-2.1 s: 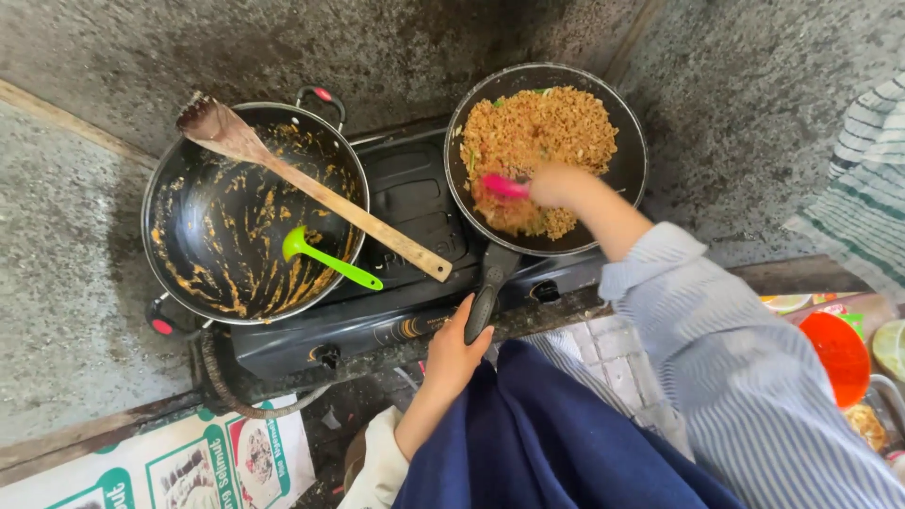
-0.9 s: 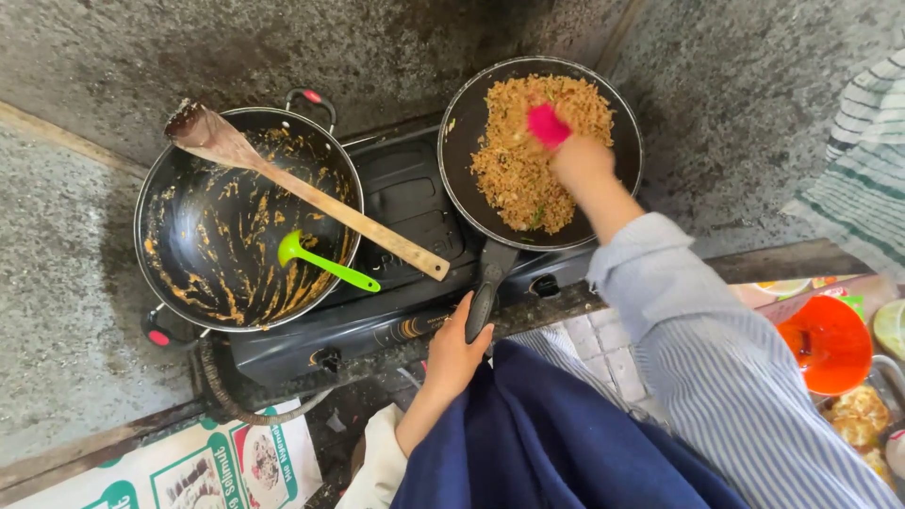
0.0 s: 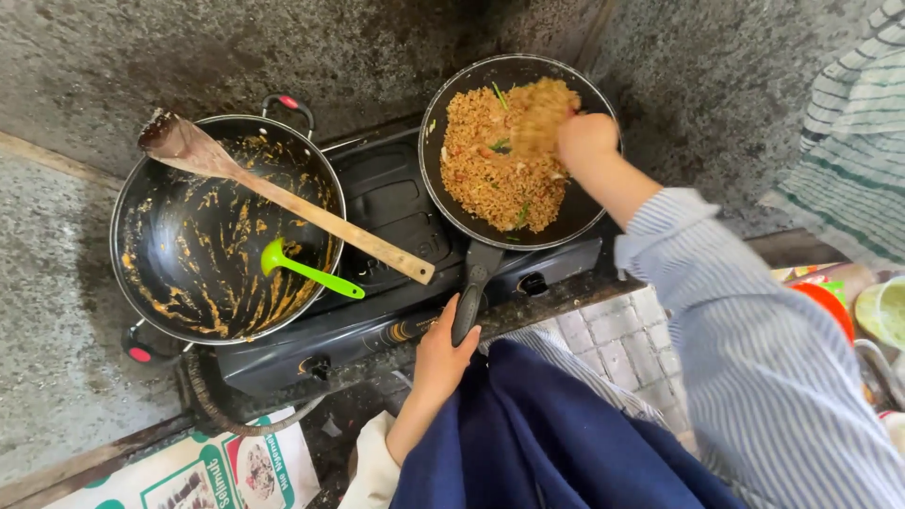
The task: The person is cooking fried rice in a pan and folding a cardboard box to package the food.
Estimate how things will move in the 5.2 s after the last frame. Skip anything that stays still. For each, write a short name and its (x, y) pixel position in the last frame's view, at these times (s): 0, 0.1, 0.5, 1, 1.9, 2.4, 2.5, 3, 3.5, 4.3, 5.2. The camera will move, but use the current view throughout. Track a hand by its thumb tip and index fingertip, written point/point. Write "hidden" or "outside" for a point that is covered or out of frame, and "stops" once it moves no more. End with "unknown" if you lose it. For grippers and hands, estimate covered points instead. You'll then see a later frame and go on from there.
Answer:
pink plastic spatula: (566, 119) (537, 131) (507, 113) (535, 138) (513, 129) (494, 199) (489, 177) (501, 157) (553, 206) (486, 164) (468, 169)
right hand: (580, 139)/(584, 149) (567, 137)/(572, 147) (537, 118)/(554, 120) (561, 135)/(572, 141) (522, 143)/(536, 145) (510, 193)/(530, 205) (508, 173)/(521, 197) (526, 158)/(539, 164) (558, 190)/(590, 196) (512, 173)/(519, 181) (490, 173)/(505, 173)

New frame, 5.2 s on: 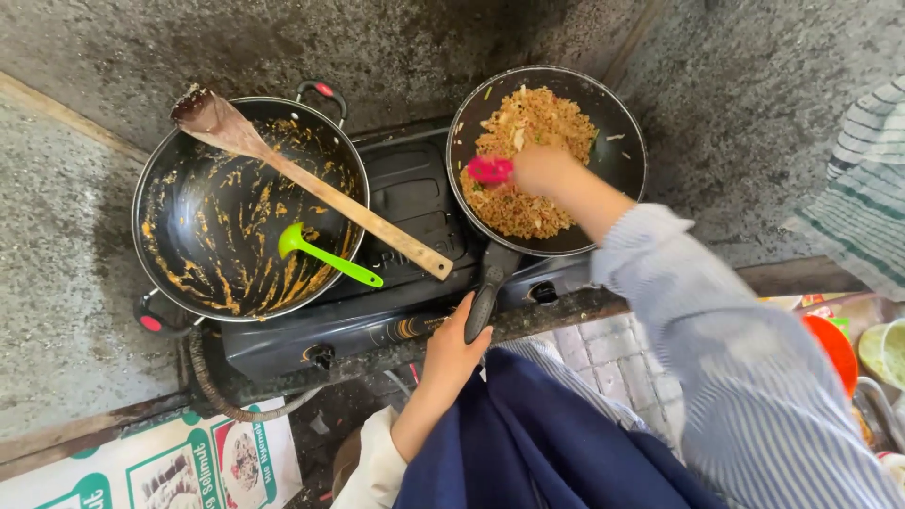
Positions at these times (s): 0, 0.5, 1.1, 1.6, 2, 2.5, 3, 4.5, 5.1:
pink plastic spatula: (493, 170) (497, 164) (552, 124) (607, 195) (595, 223) (591, 214) (593, 146) (552, 123) (540, 148)
right hand: (515, 175)/(529, 177) (517, 175)/(525, 198) (568, 142)/(584, 150) (625, 168)/(637, 171) (608, 193)/(617, 194) (598, 179)/(605, 184) (604, 141)/(614, 149) (587, 116)/(585, 119) (580, 162)/(586, 164)

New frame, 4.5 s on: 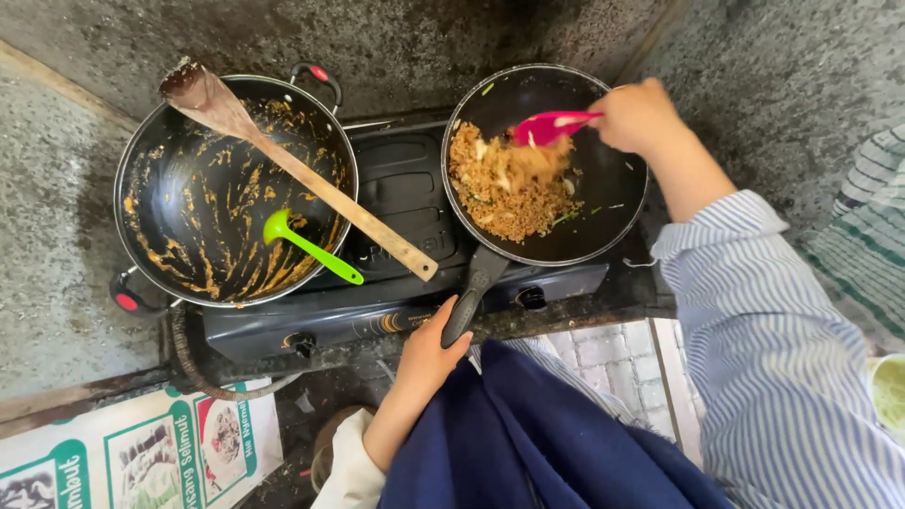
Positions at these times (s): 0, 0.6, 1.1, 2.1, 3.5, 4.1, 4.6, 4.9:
pink plastic spatula: (556, 126) (540, 151) (493, 191) (542, 234) (524, 232) (519, 186) (549, 189) (572, 182)
right hand: (592, 122)/(590, 124) (580, 170)/(586, 172) (530, 207)/(535, 210) (555, 222)/(577, 232) (540, 217)/(556, 230) (550, 193)/(559, 199) (566, 178)/(589, 182) (606, 174)/(606, 187)

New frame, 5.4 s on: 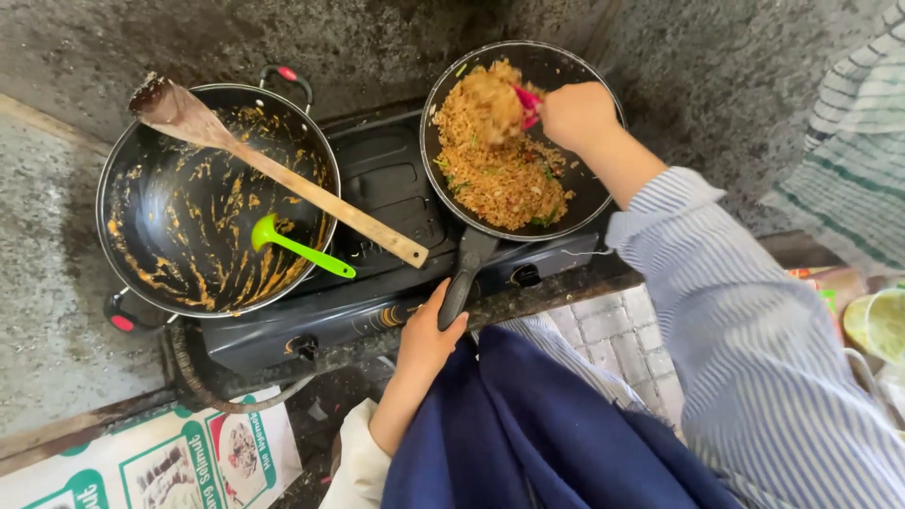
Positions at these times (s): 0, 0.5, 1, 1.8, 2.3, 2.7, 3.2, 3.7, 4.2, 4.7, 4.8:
pink plastic spatula: (529, 106) (504, 117) (505, 178) (561, 212) (517, 110) (510, 128) (557, 203) (524, 100) (505, 91) (589, 164) (565, 142)
right hand: (549, 113)/(566, 128) (532, 137)/(542, 140) (528, 171)/(536, 185) (567, 188)/(583, 193) (539, 130)/(543, 153) (539, 144)/(544, 151) (567, 178)/(589, 192) (540, 111)/(543, 136) (530, 108)/(537, 118) (606, 134)/(606, 139) (590, 133)/(585, 138)

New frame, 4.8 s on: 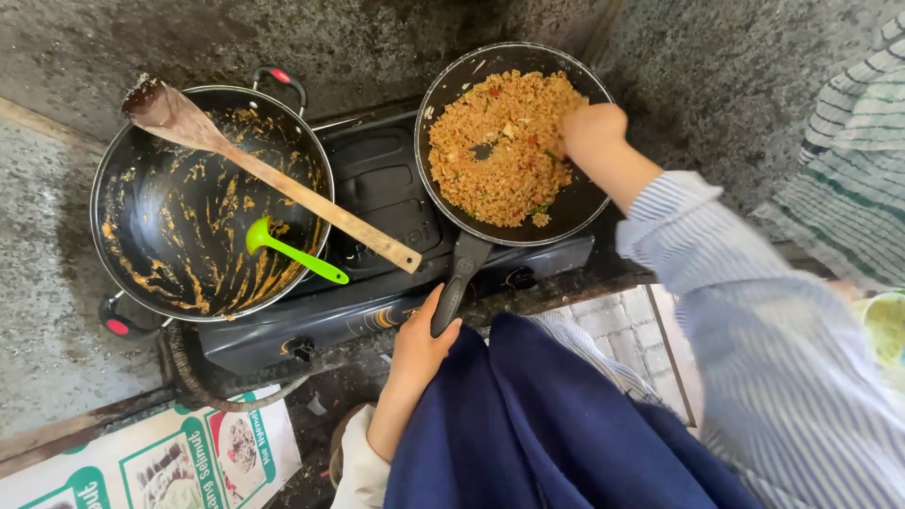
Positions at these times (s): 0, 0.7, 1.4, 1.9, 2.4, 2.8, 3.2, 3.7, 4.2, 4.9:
pink plastic spatula: (564, 143) (550, 114) (540, 164) (552, 208) (504, 130) (509, 109) (523, 205) (519, 115) (505, 99) (498, 196)
right hand: (589, 134)/(584, 139) (573, 112)/(582, 112) (545, 166)/(566, 162) (563, 187)/(573, 186) (525, 149)/(530, 166) (533, 125)/(541, 132) (540, 184)/(565, 197) (534, 125)/(535, 150) (530, 118)/(541, 122) (529, 202)/(538, 202)

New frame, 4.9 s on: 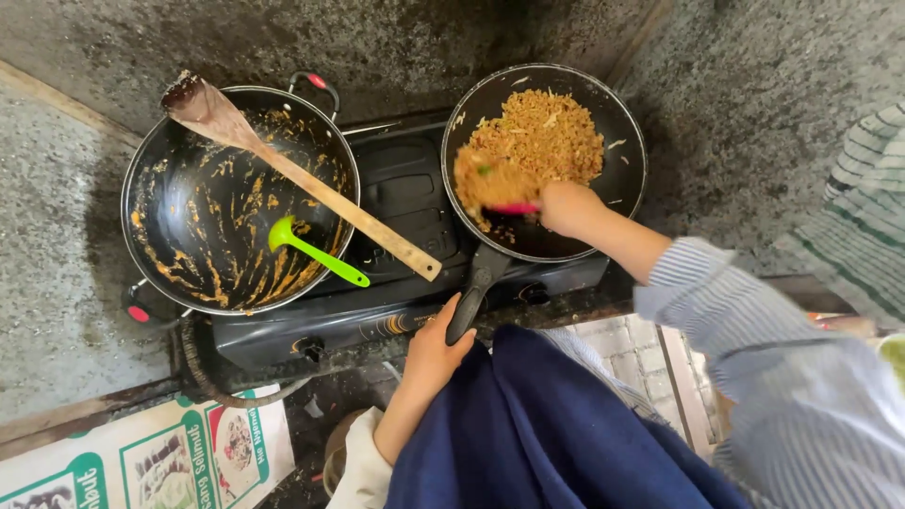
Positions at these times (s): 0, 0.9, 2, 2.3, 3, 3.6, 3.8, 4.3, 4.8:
pink plastic spatula: (516, 208) (494, 202) (519, 183) (581, 172) (546, 115) (596, 125) (542, 158) (543, 153) (519, 177)
right hand: (547, 216)/(555, 216) (520, 210)/(526, 214) (551, 199)/(556, 199) (599, 165)/(603, 174) (580, 121)/(592, 123) (619, 122)/(627, 126) (563, 162)/(569, 164) (565, 163)/(579, 163) (544, 186)/(546, 205)

